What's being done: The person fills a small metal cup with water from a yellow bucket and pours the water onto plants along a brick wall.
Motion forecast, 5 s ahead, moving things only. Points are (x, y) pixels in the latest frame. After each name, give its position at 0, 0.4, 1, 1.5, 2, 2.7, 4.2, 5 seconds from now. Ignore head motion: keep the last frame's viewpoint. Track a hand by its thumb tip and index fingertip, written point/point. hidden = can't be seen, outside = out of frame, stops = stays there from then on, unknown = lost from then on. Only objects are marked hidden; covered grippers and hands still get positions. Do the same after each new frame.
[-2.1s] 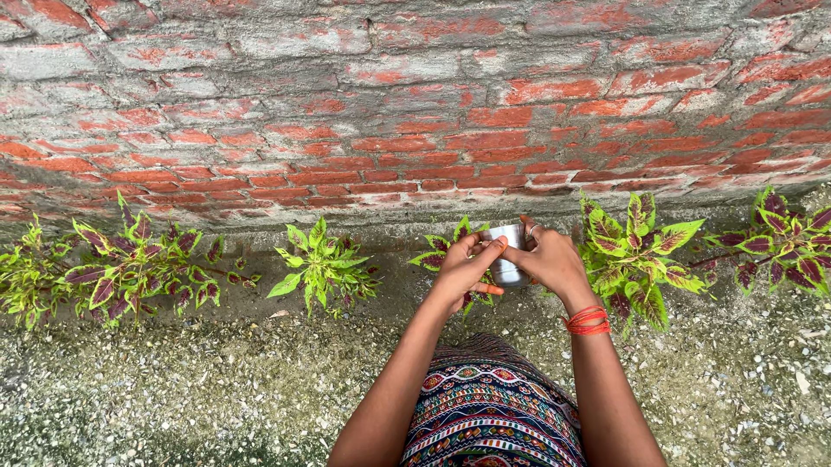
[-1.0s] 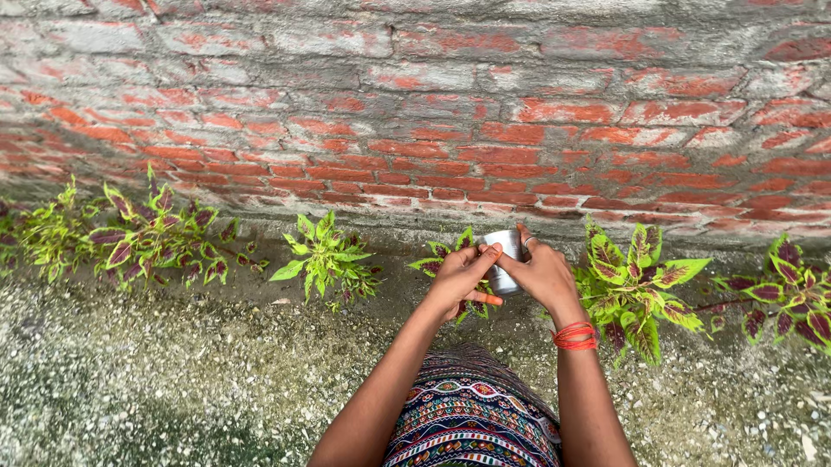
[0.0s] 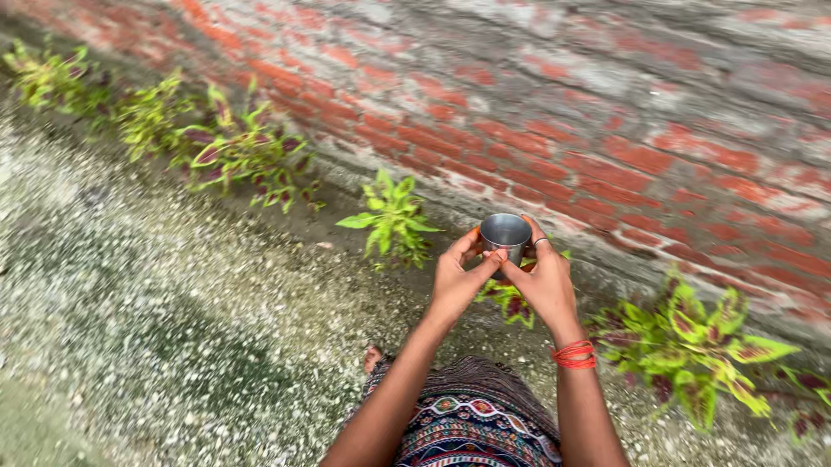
small metal cup: (505, 241) (372, 211) (196, 203) (46, 160) outside outside outside outside
left hand: (500, 257)/(489, 227) (368, 226)/(358, 203) (195, 219)/(181, 205) (47, 171)/(25, 164) outside outside outside outside
right hand: (499, 256)/(526, 217) (374, 238)/(388, 183) (204, 228)/(196, 170) (66, 178)/(43, 127) outside outside outside outside

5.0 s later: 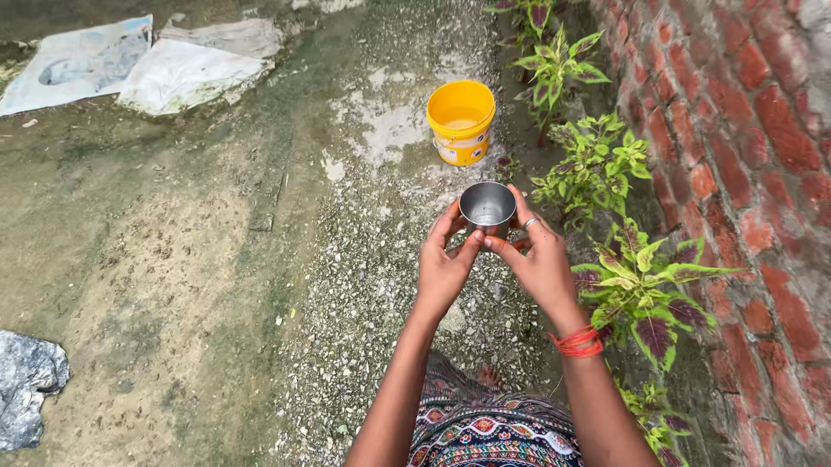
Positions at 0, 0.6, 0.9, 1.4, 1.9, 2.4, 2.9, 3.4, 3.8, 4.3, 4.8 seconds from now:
small metal cup: (487, 211) (456, 71) (446, 37) outside outside (467, 21) (466, 77) (457, 124) (457, 147) (458, 137) (463, 62)
left hand: (480, 235)/(463, 199) (446, 93)/(441, 67) (440, 57)/(435, 32) outside outside (464, 25)/(460, 14) (463, 83)/(460, 74) (456, 132)/(452, 124) (457, 154)/(454, 149) (457, 143)/(455, 134) (460, 64)/(457, 50)
right hand: (487, 242)/(514, 184) (451, 94)/(478, 49) (443, 58)/(465, 12) outside outside (466, 32)/(480, 17) (463, 83)/(473, 74) (455, 124)/(464, 117) (457, 147)/(466, 142) (457, 139)/(465, 134) (463, 74)/(475, 64)

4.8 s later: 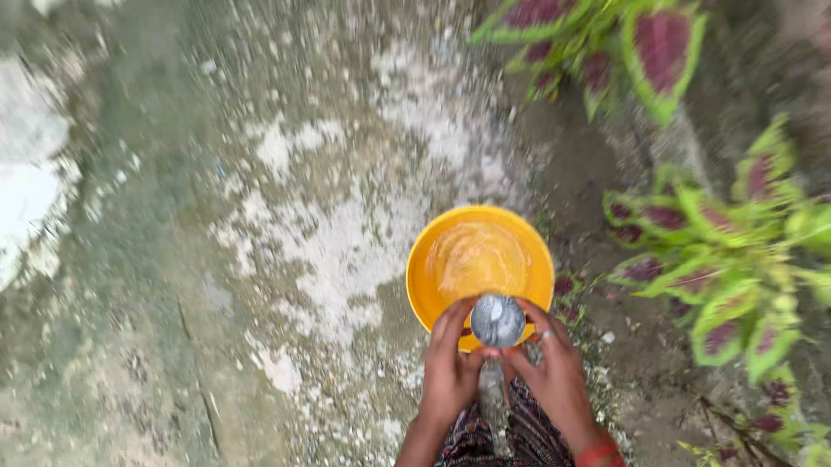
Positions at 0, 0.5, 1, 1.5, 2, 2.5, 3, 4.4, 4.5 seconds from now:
small metal cup: (497, 320) outside hidden hidden hidden hidden hidden hidden hidden
left hand: (495, 347)/(471, 299) outside/(649, 441) unknown
right hand: (505, 348)/(522, 301) outside unknown

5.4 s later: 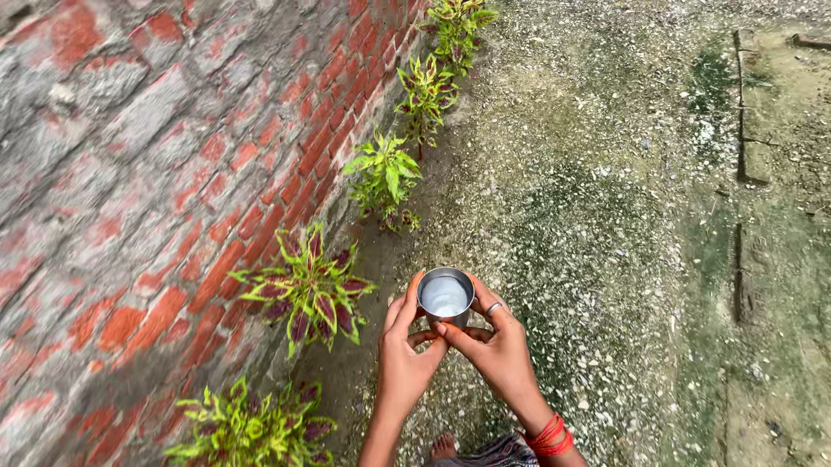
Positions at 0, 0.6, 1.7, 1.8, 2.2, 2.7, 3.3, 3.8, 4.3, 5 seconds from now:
small metal cup: (445, 298) (484, 123) outside outside outside outside outside stops
left hand: (444, 331)/(419, 273) (485, 153)/(461, 109) outside outside outside outside outside outside outside outside
right hand: (443, 327)/(466, 276) (486, 142)/(499, 106) outside outside outside outside outside outside outside outside

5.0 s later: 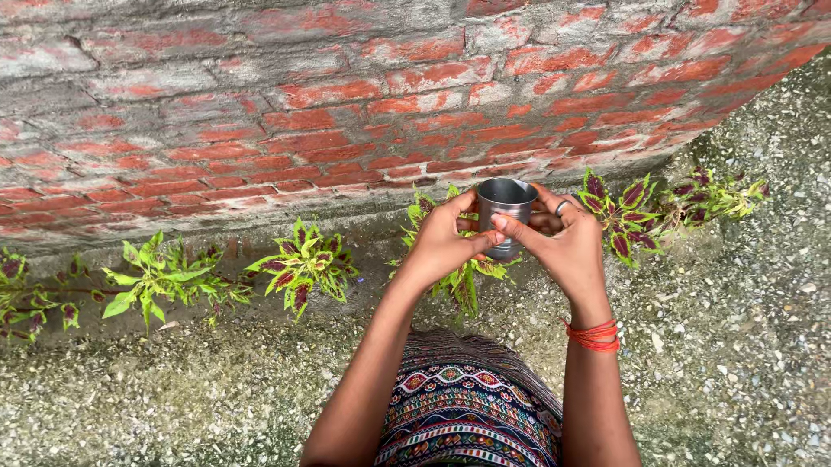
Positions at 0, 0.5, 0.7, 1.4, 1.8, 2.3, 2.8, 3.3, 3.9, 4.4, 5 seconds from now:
left hand: (502, 239)/(498, 193) (500, 234)/(495, 197) (501, 233)/(496, 196) (497, 233)/(489, 198) (496, 232)/(490, 198) (495, 225)/(488, 193) stops
right hand: (502, 221)/(522, 187) (498, 217)/(518, 187) (498, 215)/(519, 186) (495, 216)/(515, 187) (493, 216)/(513, 190) (491, 207)/(508, 183) (489, 203)/(504, 182) (491, 203)/(505, 183) (496, 206)/(509, 191) stops

